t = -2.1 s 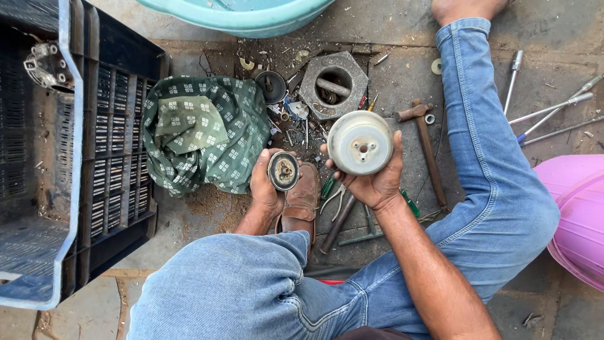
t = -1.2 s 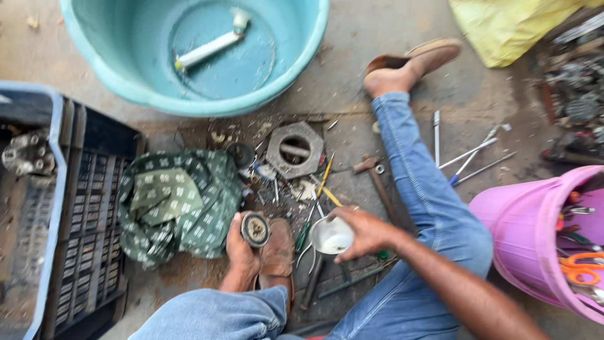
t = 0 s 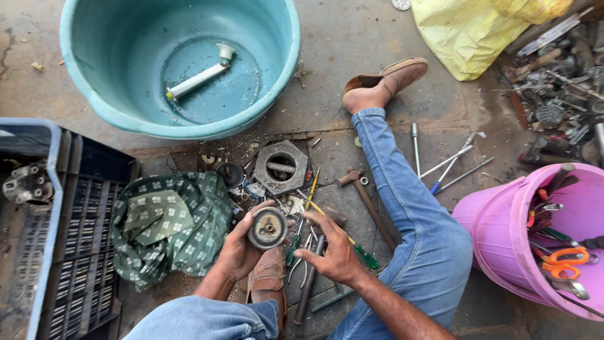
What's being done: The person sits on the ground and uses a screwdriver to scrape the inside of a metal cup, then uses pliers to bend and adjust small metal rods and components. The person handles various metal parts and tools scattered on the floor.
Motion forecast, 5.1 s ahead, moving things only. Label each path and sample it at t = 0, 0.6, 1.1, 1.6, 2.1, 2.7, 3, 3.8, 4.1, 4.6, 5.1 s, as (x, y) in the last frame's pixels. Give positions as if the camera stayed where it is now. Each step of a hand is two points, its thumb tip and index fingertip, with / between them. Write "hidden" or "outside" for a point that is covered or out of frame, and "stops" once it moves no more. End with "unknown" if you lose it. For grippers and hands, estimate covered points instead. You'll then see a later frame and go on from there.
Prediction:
round metal jar base with dark rim: (267, 229) (282, 242) (286, 241) (282, 244) (274, 232) (241, 219) (247, 219) (263, 229) (271, 229) (276, 229) (284, 224)
dirty round gasket disc: (268, 227) (283, 240) (289, 240) (289, 243) (318, 213) (416, 181) hidden hidden hidden hidden hidden
left hand: (248, 213)/(272, 203) (258, 225)/(289, 219) (269, 234)/(287, 222) (279, 243)/(287, 224) (258, 224)/(273, 216) (218, 214)/(239, 204) (228, 213)/(247, 206) (238, 224)/(260, 206) (257, 238)/(267, 209) (284, 251)/(272, 209) (277, 248)/(266, 206)
right hand: (296, 256)/(306, 215) (278, 272)/(289, 215) (281, 274)/(289, 211) (288, 272)/(283, 219) (324, 215)/(320, 208) (420, 182)/(424, 171) (274, 152)/(289, 116) (274, 243)/(275, 219) (276, 237)/(277, 225) (277, 255)/(283, 207) (290, 251)/(294, 202)

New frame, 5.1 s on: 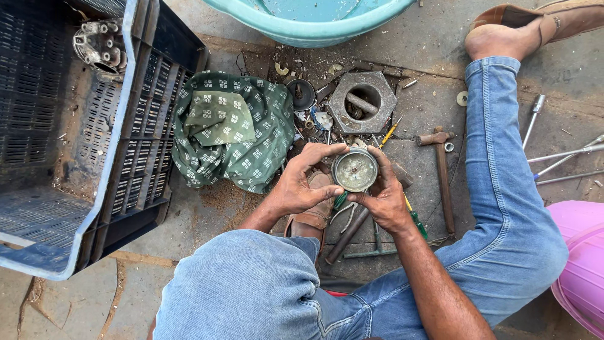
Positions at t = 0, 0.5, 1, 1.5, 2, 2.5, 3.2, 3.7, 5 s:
round metal jar base with dark rim: (355, 170) (360, 165) (390, 120) (385, 134) (403, 144) (394, 121) (388, 127) (398, 129) outside
left hand: (344, 195)/(344, 144) (344, 193)/(343, 141) (331, 172)/(327, 156) (328, 178)/(327, 164) (327, 176)/(326, 165) (330, 177)/(328, 165) (327, 177)/(327, 166) (324, 174)/(324, 165) unknown
right hand: (348, 199)/(369, 148) (353, 195)/(373, 145) (369, 134)/(410, 102) (368, 153)/(402, 114) (390, 157)/(423, 127) (407, 115)/(405, 122) (402, 130)/(402, 123) (410, 130)/(410, 126) outside

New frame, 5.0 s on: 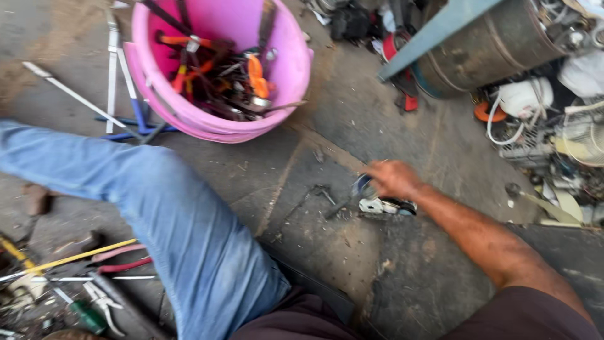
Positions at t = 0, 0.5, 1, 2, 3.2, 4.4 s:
round metal jar base with dark rim: (364, 186) (400, 200) (381, 204) hidden hidden hidden
long yellow screwdriver with green handle: (80, 256) (80, 256) (80, 256) (80, 256) (63, 250) outside
right hand: (374, 185)/(361, 172) (405, 194)/(392, 185) (385, 181)/(382, 177) (81, 265)/(77, 243) (102, 236)/(114, 209) (63, 291)/(63, 289)

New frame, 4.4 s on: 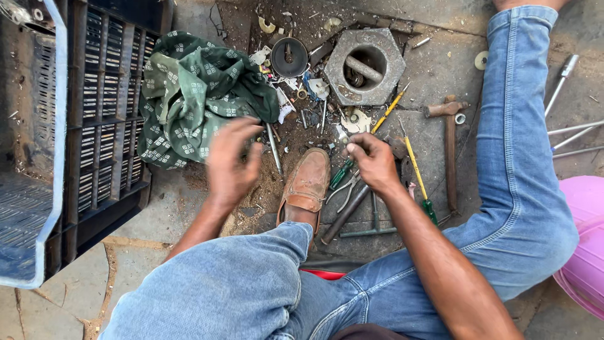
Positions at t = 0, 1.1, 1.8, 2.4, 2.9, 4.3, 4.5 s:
small brass-tipped metal pin: (347, 149) (334, 172) (384, 187) (358, 184) (355, 175) (336, 160) hidden
left hand: (259, 146)/(257, 128) (327, 178)/(327, 168) (353, 199)/(355, 185) (349, 188)/(350, 186) (346, 179)/(348, 180) (331, 168)/(331, 173) (335, 182)/(336, 177)
right hand: (349, 147)/(347, 145) (343, 171)/(346, 167) (395, 188)/(393, 186) (392, 191)/(411, 191) (396, 195)/(426, 183) (362, 172)/(371, 172) (363, 176)/(374, 179)

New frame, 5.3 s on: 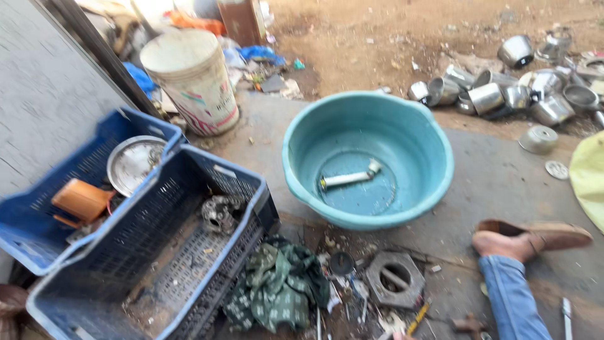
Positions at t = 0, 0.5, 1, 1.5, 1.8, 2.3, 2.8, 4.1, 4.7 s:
small brass-tipped metal pin: hidden hidden (393, 318) (402, 312) (400, 311) (395, 312) (395, 313) (373, 318) hidden
silver metal pliers: hidden hidden (376, 296) (375, 306) (377, 309) (380, 307) (380, 306) (368, 304) (364, 298)
left hand: (369, 333)/(368, 330) (373, 324)/(371, 321) (377, 323)/(379, 301) (371, 323)/(371, 317) (374, 326)/(373, 314) (375, 322)/(380, 311) (376, 324)/(377, 313) (370, 327)/(359, 328) (367, 320)/(355, 320)

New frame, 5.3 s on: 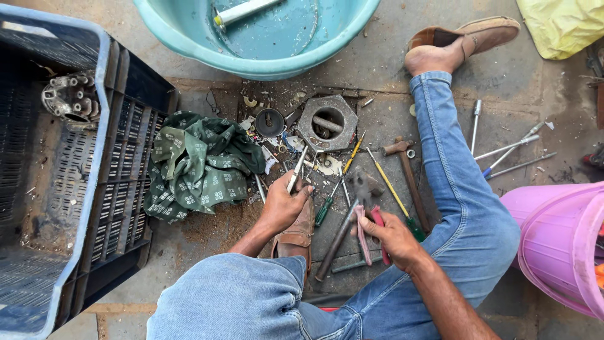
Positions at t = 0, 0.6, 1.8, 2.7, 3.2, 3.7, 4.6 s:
small brass-tipped metal pin: hidden (304, 182) (314, 174) (320, 182) (338, 216) hidden hidden
silver metal pliers: (296, 171) (298, 173) (301, 173) (306, 180) (314, 205) (298, 179) (301, 176)
red-handled pliers: (370, 227) (354, 189) (358, 193) (359, 201) (375, 250) (376, 211) (367, 183)
left hand: (310, 188)/(295, 192) (309, 189)/(295, 193) (307, 186)/(295, 188) (310, 189)/(298, 190) (317, 207)/(304, 204) (309, 194)/(295, 196) (310, 193)/(296, 195)
right hand: (360, 218)/(354, 225) (363, 204)/(362, 172) (359, 208)/(358, 181) (349, 218)/(357, 212) (378, 268)/(374, 292) (349, 230)/(351, 218) (360, 198)/(360, 178)

